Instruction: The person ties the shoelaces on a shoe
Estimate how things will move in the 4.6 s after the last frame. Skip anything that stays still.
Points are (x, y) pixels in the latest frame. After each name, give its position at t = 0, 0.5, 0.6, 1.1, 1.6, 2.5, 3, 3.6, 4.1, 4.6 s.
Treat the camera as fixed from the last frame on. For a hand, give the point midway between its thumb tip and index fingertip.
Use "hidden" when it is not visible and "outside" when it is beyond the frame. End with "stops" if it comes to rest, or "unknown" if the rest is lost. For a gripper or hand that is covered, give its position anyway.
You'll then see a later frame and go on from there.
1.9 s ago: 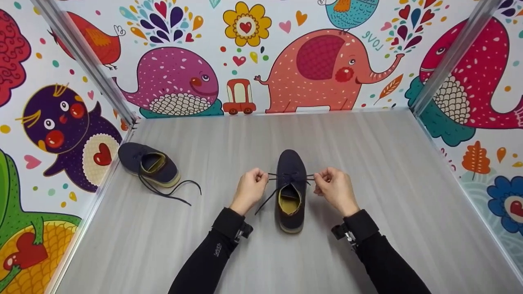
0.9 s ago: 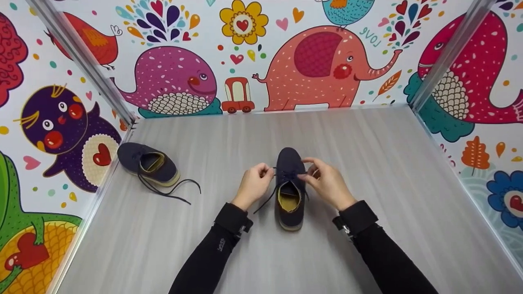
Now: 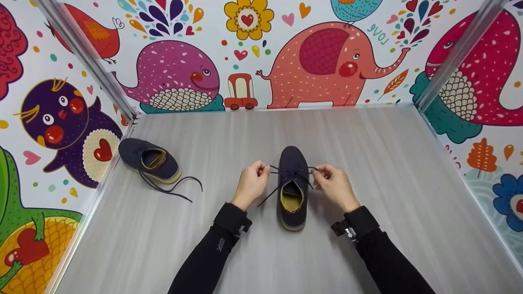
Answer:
navy lace-up shoe with yellow lining: (293, 187) (293, 188) (293, 187) (292, 187) (292, 188) (292, 188) (298, 189) (308, 169) (319, 151) (325, 145)
left hand: (269, 175) (267, 176) (266, 177) (264, 181) (265, 182) (270, 197) (295, 211) (305, 188) (316, 166) (323, 159)
right hand: (312, 175) (310, 171) (317, 171) (325, 179) (326, 183) (317, 191) (314, 197) (321, 177) (332, 158) (337, 152)

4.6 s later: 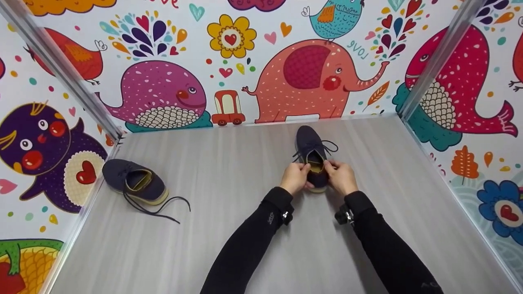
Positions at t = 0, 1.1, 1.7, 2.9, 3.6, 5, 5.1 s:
navy lace-up shoe with yellow lining: (136, 181) (136, 181) (135, 181) (257, 184) (271, 207) stops
left hand: (311, 173) (176, 175) (127, 194) (242, 186) (258, 209) (244, 225) (237, 226)
right hand: (325, 165) (334, 196) (330, 205) (280, 193) (283, 205) (304, 181) (315, 177)

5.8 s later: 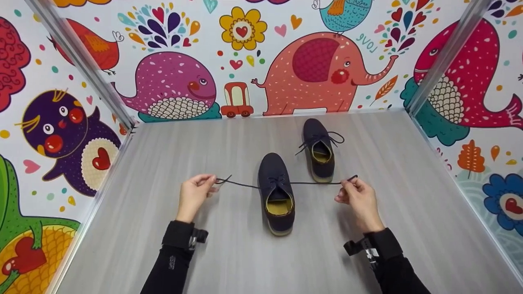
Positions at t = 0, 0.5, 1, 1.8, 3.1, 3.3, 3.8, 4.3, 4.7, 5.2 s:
left hand: (215, 181) (270, 147) (289, 153) (255, 184) (266, 180) (265, 186) (257, 194) (275, 183) (276, 177) (274, 177)
right hand: (342, 187) (342, 186) (342, 187) (289, 155) (314, 174) (332, 179) (358, 190) (323, 190) (291, 179) (282, 180)

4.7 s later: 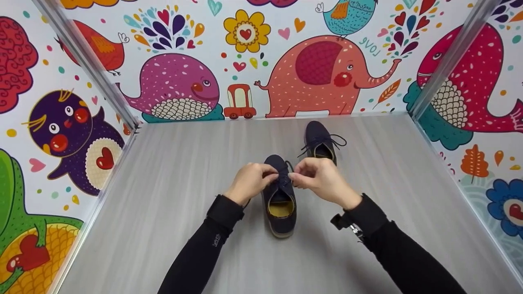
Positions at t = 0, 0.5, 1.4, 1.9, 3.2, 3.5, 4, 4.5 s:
left hand: (278, 179) (276, 179) (271, 184) (263, 189) (247, 178) (241, 160) (266, 159) (268, 190)

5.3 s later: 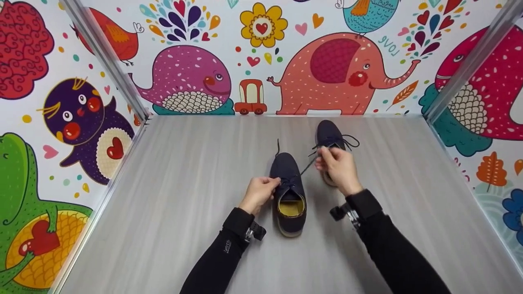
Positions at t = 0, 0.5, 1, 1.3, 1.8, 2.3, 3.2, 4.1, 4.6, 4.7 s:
left hand: (280, 186) (279, 186) (269, 177) (271, 180) (274, 203) (264, 214) (263, 195) (273, 189) (287, 199) (285, 198)
right hand: (317, 154) (267, 153) (278, 189) (279, 191) (291, 186) (294, 179) (288, 178) stops

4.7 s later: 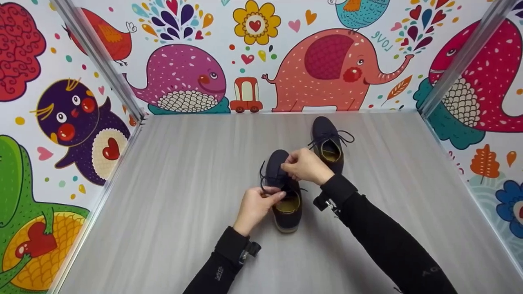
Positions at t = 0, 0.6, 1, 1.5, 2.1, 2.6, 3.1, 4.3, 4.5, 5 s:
left hand: (281, 195) (274, 190) (273, 183) (282, 185) (281, 187) (276, 182) (277, 189) stops
right hand: (284, 172) (285, 176) (286, 176) (290, 175) (287, 175) (281, 182) (287, 194) (283, 178) (282, 182) (283, 184)

